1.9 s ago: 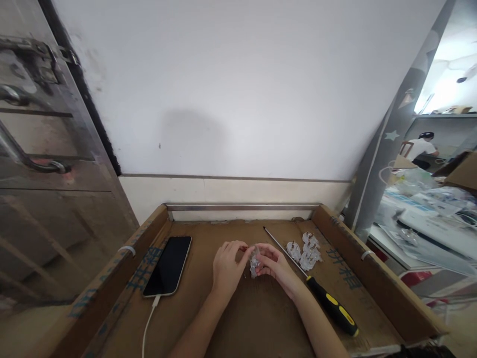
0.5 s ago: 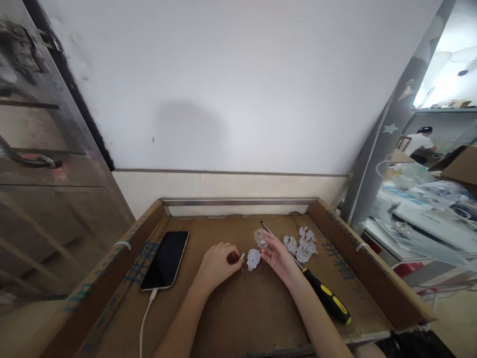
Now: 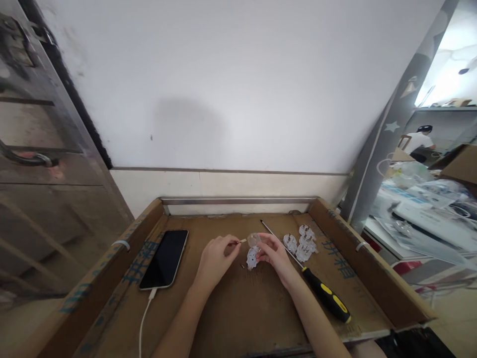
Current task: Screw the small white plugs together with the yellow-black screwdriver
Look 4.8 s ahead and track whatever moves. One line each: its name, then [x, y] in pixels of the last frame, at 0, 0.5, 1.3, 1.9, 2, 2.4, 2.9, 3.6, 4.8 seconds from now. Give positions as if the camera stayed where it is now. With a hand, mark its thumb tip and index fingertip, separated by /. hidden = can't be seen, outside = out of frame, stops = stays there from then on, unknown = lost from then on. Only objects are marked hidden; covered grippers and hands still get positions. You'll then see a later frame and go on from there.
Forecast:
clear plastic plug cover: [254, 241] [254, 241] [255, 243] [256, 241] [256, 242] [256, 247] [258, 250] [276, 234] [263, 240]
small metal pin: [243, 241] [249, 243] hidden hidden hidden hidden hidden [262, 247] [258, 237]
left hand: [238, 246]/[240, 246] [245, 246]/[249, 246] [247, 249]/[253, 248] [248, 249]/[252, 248] [248, 249]/[252, 247] [248, 249]/[253, 248] [249, 251]/[254, 248] [257, 246]/[256, 243] [256, 241]/[259, 240]
right hand: [260, 238]/[256, 236] [258, 240]/[254, 238] [258, 240]/[254, 239] [259, 238]/[255, 237] [259, 239]/[255, 237] [257, 241]/[253, 241] [258, 241]/[253, 242] [280, 230]/[279, 228] [264, 239]/[266, 230]

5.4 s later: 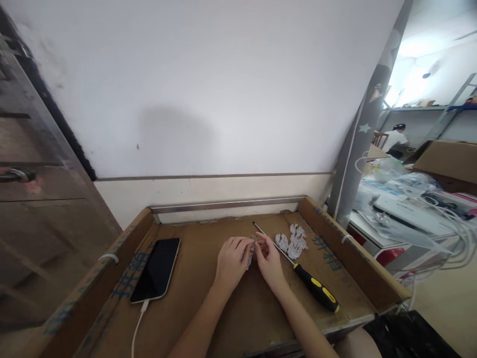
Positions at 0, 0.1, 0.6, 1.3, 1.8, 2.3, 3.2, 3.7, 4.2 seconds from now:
left hand: [248, 245]/[253, 243] [248, 246]/[254, 244] [249, 247]/[256, 245] [250, 246]/[253, 244] [248, 246]/[253, 247] [248, 244]/[252, 243] [248, 245]/[253, 243] [247, 243]/[247, 237] [246, 242]/[247, 236]

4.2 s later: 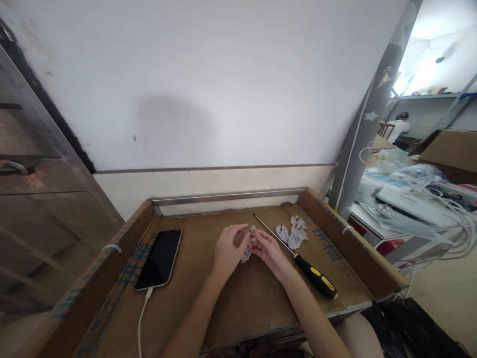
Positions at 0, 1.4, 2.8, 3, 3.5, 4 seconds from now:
small white plug body: [246, 254] [246, 244] [245, 234] stops
clear plastic plug cover: [252, 235] [248, 244] [246, 240] stops
left hand: [245, 233]/[247, 227] [250, 257]/[247, 228] [243, 237]/[245, 230] stops

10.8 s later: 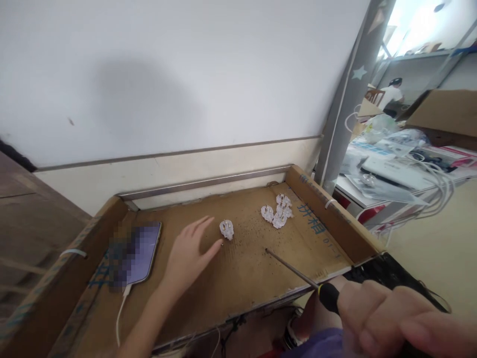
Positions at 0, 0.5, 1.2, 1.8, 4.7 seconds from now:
yellow-black screwdriver: hidden [271, 268] [311, 263] [303, 266] [276, 238]
small white plug body: [227, 230] [222, 225] [232, 237] stops
left hand: [215, 238]/[210, 220] [220, 223]/[222, 215] [234, 241]/[236, 224] [234, 235]/[236, 232] [237, 244]/[233, 231]

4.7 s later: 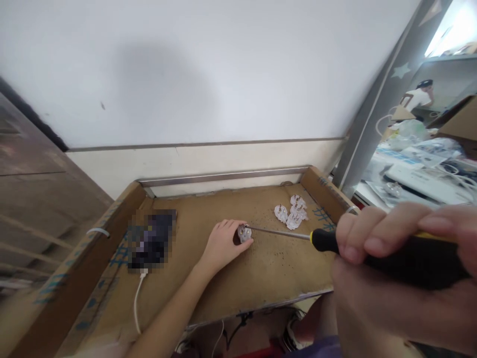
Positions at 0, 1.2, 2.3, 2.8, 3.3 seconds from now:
yellow-black screwdriver: [321, 240] [310, 238] [278, 187] [274, 186] hidden
left hand: [249, 239]/[245, 226] [252, 242]/[249, 228] [253, 243]/[253, 225] [252, 236]/[254, 229] [251, 235]/[254, 229]
right hand: [431, 228]/[420, 242] [391, 208]/[394, 220] [278, 148]/[276, 131] [262, 160]/[274, 148] unknown

